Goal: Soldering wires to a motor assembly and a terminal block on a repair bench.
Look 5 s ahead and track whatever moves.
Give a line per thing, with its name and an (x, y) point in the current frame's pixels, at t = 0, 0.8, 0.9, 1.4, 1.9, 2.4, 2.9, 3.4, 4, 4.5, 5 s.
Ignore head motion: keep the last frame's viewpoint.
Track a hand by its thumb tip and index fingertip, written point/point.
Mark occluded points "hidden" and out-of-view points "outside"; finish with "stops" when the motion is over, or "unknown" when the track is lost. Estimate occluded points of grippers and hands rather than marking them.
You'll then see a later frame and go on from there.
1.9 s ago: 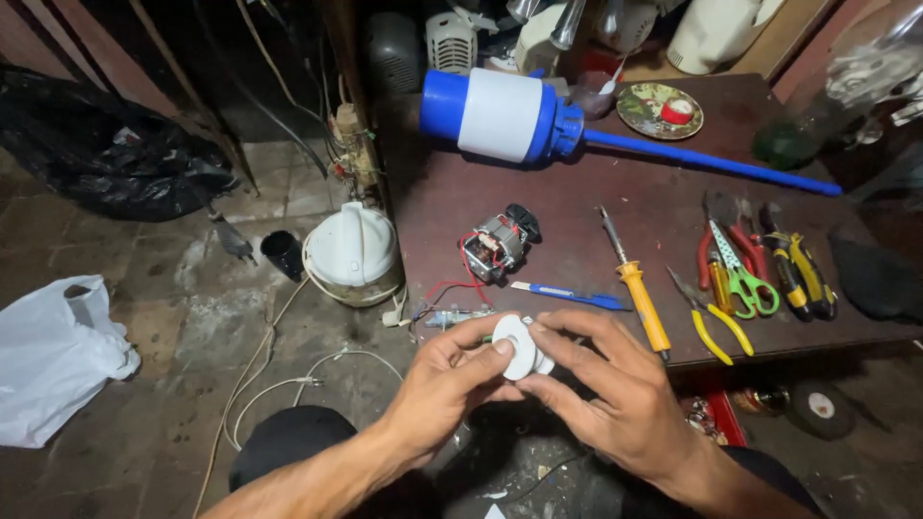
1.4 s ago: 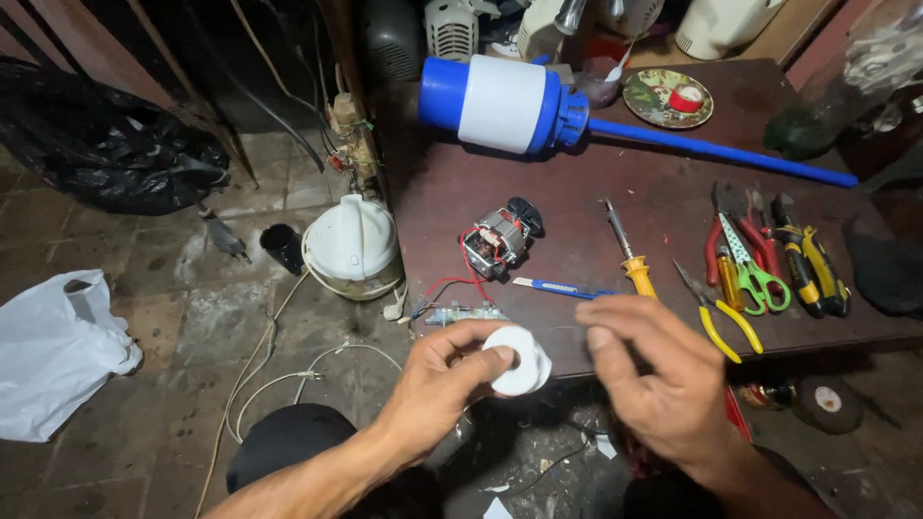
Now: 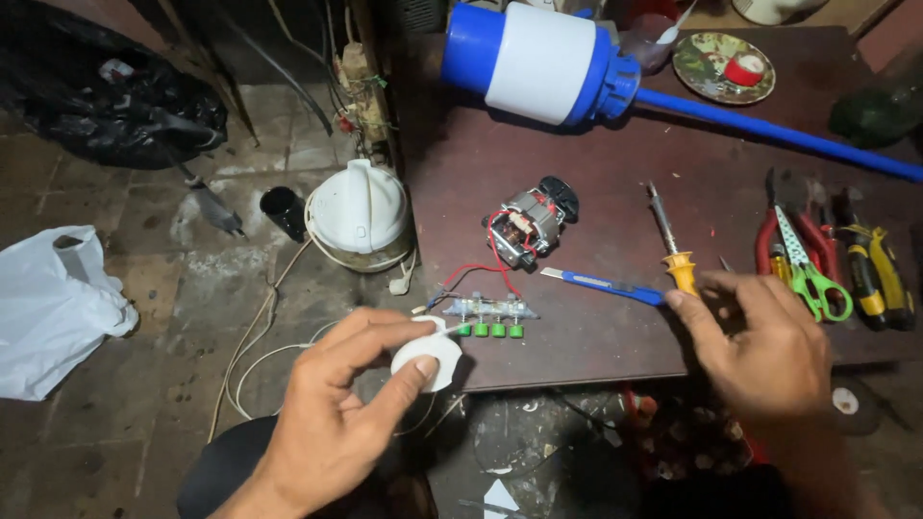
white solder wire spool: (425, 362) (432, 344) (448, 348) (471, 349) (480, 348) (476, 348) (471, 347) (466, 344) (440, 329) (430, 315) (441, 324)
switch block with four green buttons: (487, 316) (489, 337) (494, 342) (516, 344) (516, 335) (513, 338) (511, 342) (508, 341) (492, 337) stops
left hand: (430, 362)/(438, 333) (432, 342)/(441, 316) (446, 348)/(454, 320) (474, 346)/(481, 323) (482, 343)/(489, 328) (479, 343)/(486, 326) (473, 340)/(480, 323) (468, 339)/(475, 321) (439, 321)/(445, 308) (426, 309)/(430, 290) (432, 317)/(444, 298)
right hand: (677, 299)/(703, 279) (545, 350)/(560, 328) (544, 349)/(559, 330) (540, 353)/(538, 346) (539, 336)/(536, 335) (517, 312)/(518, 325) (521, 310)/(525, 331) (521, 318)/(518, 317) (533, 347)/(540, 351) (542, 343)/(549, 362) (540, 342)/(545, 365)

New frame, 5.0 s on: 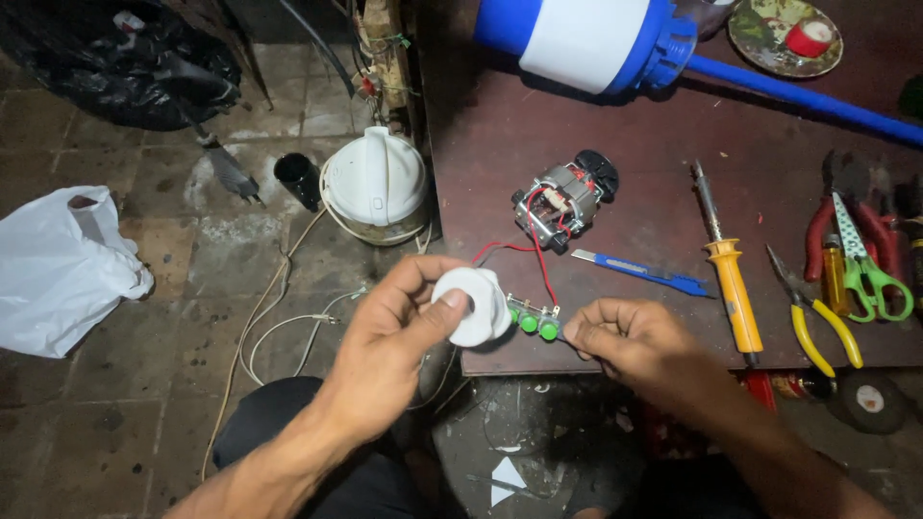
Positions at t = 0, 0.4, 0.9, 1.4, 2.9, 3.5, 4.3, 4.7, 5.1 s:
white solder wire spool: (469, 307) (484, 321) (492, 307) (502, 299) (498, 280) (498, 279) (496, 280) (471, 291) (448, 305)
yellow-handled soldering iron: (724, 258) (724, 258) (724, 258) (724, 258) (777, 291) (746, 303) (738, 312) (740, 318) (707, 315)
left hand: (460, 299)/(473, 279) (471, 314)/(488, 293) (483, 300)/(497, 280) (507, 290)/(511, 281) (500, 266)/(510, 259) (500, 264)/(512, 262) (500, 268)/(512, 260) (476, 282)/(490, 272) (460, 320)/(470, 296)
right hand: (569, 328)/(572, 353) (567, 335)/(568, 356) (567, 328)/(592, 364) (585, 321)/(590, 327) (821, 313)/(783, 324) (781, 316)/(750, 336) (772, 334)/(775, 302) (783, 343)/(780, 307) (732, 327)/(746, 321)

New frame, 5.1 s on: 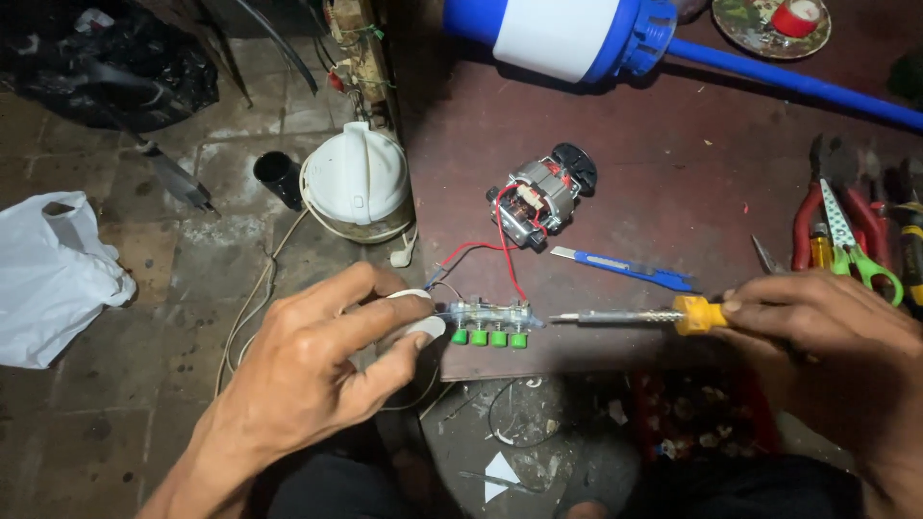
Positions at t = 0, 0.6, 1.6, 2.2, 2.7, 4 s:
yellow-handled soldering iron: (688, 316) (665, 302) (672, 293) (671, 295) (665, 291) (664, 288)
left hand: (422, 334)/(433, 308) (429, 333)/(441, 307) (435, 334)/(444, 306) stops
right hand: (715, 327)/(729, 321) (699, 304)/(710, 316) (712, 295)/(716, 307) (719, 287)/(714, 307) (703, 283)/(708, 303) (694, 282)/(706, 299)

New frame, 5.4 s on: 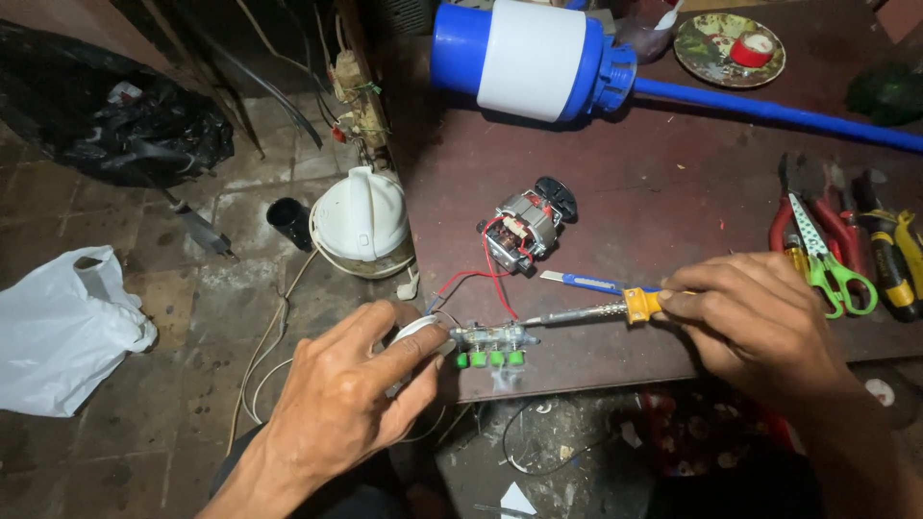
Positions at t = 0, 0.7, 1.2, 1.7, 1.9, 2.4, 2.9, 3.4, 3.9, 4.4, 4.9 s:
white solder wire spool: (418, 339) (422, 338) (424, 337) (424, 336) (425, 337) (424, 336) (427, 336) (428, 338) (428, 337) (422, 352) (407, 365)
left hand: (436, 364)/(440, 333) (440, 359)/(442, 331) (441, 360)/(445, 330) (443, 358)/(447, 328) (445, 358)/(446, 329) (444, 358)/(446, 328) (446, 359)/(448, 329) (446, 358)/(448, 332) (445, 359)/(447, 332) (430, 345)/(442, 330) (405, 311)/(403, 349)

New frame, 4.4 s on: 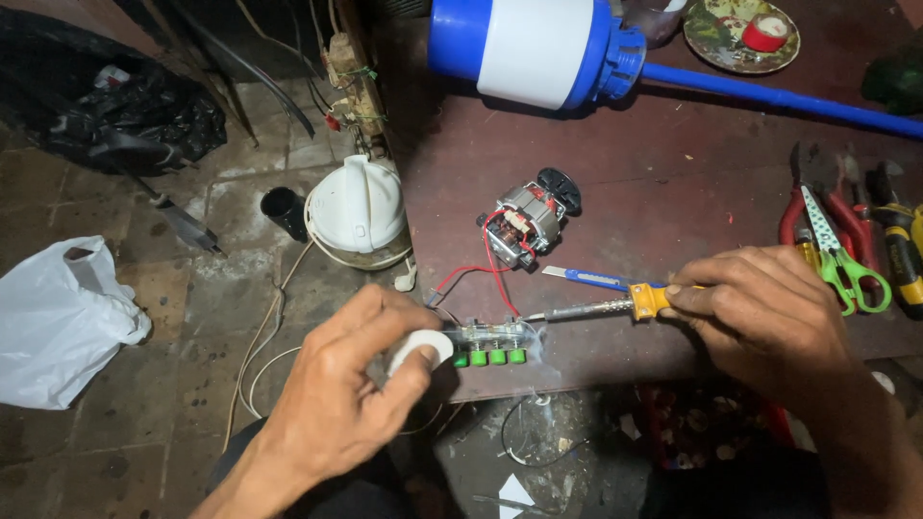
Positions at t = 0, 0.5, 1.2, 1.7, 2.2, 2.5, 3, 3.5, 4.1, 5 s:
white solder wire spool: (420, 355) (404, 366) (431, 385) (440, 373) (440, 366) (440, 368) stops
left hand: (428, 348)/(440, 331) (402, 309)/(400, 349) (473, 394)/(459, 308) (479, 366)/(468, 315) (478, 368)/(469, 310) (480, 371)/(469, 314) (482, 377)/(473, 316) (482, 379)/(473, 321) (480, 382)/(474, 329) (480, 385)/(475, 329)
right hand: (670, 298)/(684, 310) (669, 300)/(680, 310) (673, 302)/(681, 308) (674, 302)/(682, 299) (663, 300)/(675, 297) (663, 299)/(672, 296) (664, 296)/(675, 300) stops

